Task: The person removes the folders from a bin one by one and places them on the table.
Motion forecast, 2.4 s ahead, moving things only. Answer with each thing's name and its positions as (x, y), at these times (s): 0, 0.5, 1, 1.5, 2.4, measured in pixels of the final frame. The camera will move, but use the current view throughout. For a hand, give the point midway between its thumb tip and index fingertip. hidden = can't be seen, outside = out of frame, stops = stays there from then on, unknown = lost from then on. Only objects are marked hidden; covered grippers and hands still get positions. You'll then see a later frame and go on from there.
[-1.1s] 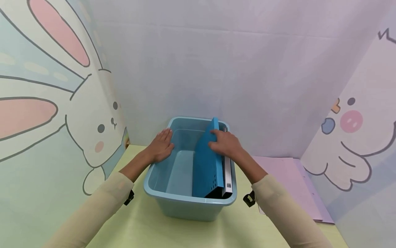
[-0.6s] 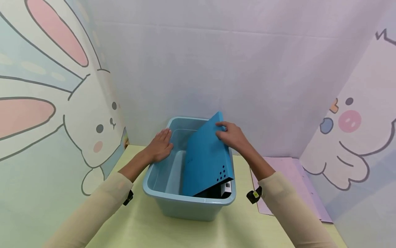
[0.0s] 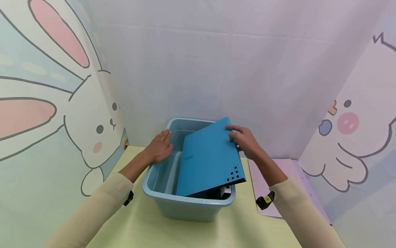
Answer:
blue folder: (210, 158) (219, 156) (233, 154) (249, 155) hidden
right hand: (229, 132) (243, 134) (257, 136) (272, 138) unknown

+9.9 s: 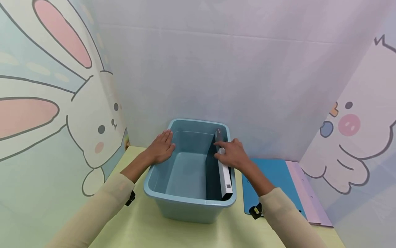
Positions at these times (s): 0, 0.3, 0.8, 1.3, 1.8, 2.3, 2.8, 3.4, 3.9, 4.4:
black folder with white spine: (220, 167) (216, 168) (214, 164) (217, 159) (232, 151) (259, 150) (273, 160) (261, 176) (256, 180) (258, 185)
right hand: (216, 149) (219, 144) (227, 137) (236, 135) (257, 132) (284, 134) (297, 142) (281, 159) (279, 166) (280, 174)

